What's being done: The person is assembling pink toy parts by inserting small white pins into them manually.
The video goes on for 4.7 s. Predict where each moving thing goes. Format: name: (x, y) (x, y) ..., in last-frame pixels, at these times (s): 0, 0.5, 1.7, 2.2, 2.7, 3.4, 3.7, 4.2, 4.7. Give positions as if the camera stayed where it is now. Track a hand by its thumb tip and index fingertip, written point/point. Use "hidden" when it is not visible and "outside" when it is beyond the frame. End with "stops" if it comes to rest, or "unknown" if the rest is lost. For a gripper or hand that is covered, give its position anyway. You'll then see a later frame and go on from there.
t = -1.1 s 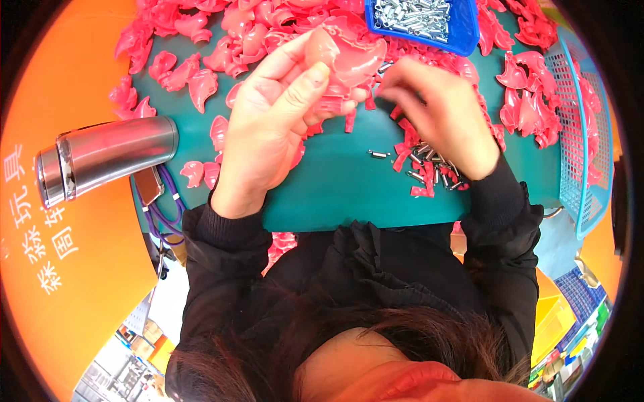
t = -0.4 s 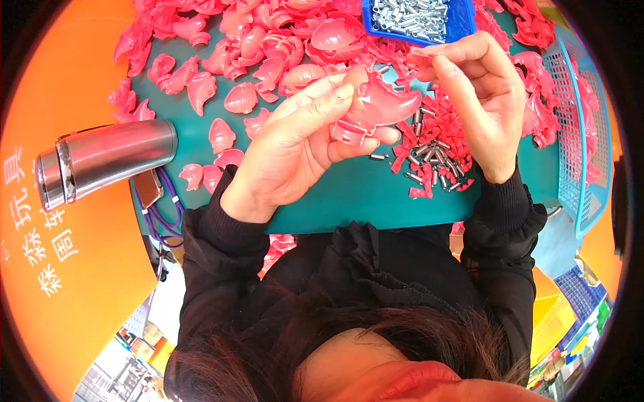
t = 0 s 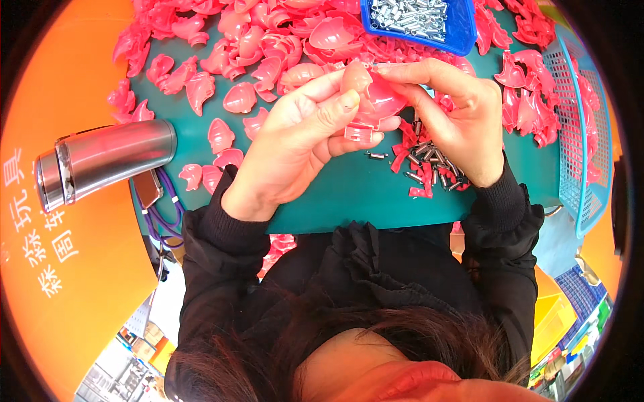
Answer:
pink claw-shaped toy shell with oval cap: (370, 100) (367, 97) (371, 113) (310, 46) (373, 119) (365, 126) (356, 127) (353, 127) (356, 123)
small silver metal pin: (376, 156) (376, 156) hidden (375, 153) (399, 86) (375, 96) (368, 100) (368, 101) (386, 107)
left hand: (352, 90)/(373, 77) (344, 84)/(367, 81) (373, 133)/(377, 72) (274, 52)/(293, 20) (369, 111)/(372, 85) (362, 111)/(363, 98) (360, 108)/(364, 94) (355, 113)/(360, 95) (367, 131)/(369, 83)
right hand: (407, 86)/(392, 72) (416, 92)/(389, 74) (399, 96)/(393, 94) (382, 159)/(380, 147) (414, 80)/(405, 80) (388, 95)/(389, 97) (381, 106)/(377, 101) (383, 103)/(384, 96) (396, 105)/(394, 101)

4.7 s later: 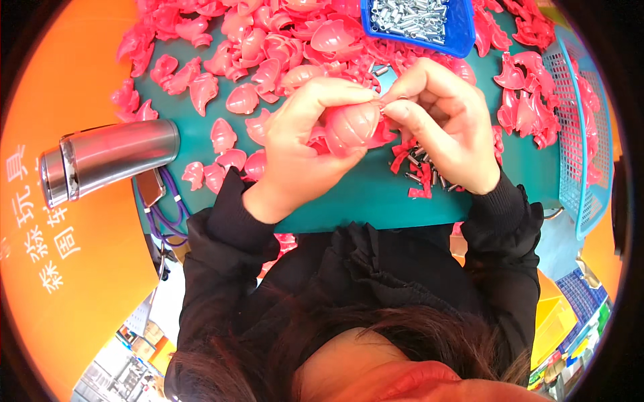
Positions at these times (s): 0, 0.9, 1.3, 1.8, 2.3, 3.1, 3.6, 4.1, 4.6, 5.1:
pink claw-shaped toy shell with oval cap: (354, 125) (353, 82) (294, 53) (313, 54) (349, 85) (345, 85) (346, 86) (352, 95) stops
small silver metal pin: (382, 109) (331, 35) (245, 24) (269, 30) (324, 56) (326, 54) (330, 57) (339, 58) (338, 57) (339, 52)
pink claw-shaped toy shell half: hidden hidden (376, 127) (369, 105) (400, 56) (389, 66) (380, 75) (378, 98) stops
left hand: (366, 132)/(366, 85) (308, 74)/(344, 49) (250, 64)/(272, 32) (288, 69)/(275, 28) (347, 118)/(314, 49) (349, 116)/(320, 44) (350, 116)/(316, 51) (358, 119)/(328, 55) (349, 109)/(325, 59) (343, 99)/(326, 59)
right hand: (393, 106)/(391, 103) (508, 29)/(505, 15) (387, 97)/(374, 81) (385, 118)/(381, 87) (429, 73)/(424, 45) (414, 84)/(411, 63) (398, 92)/(398, 69) (387, 109)/(382, 78) (384, 107)/(377, 82) (384, 103)/(374, 79)

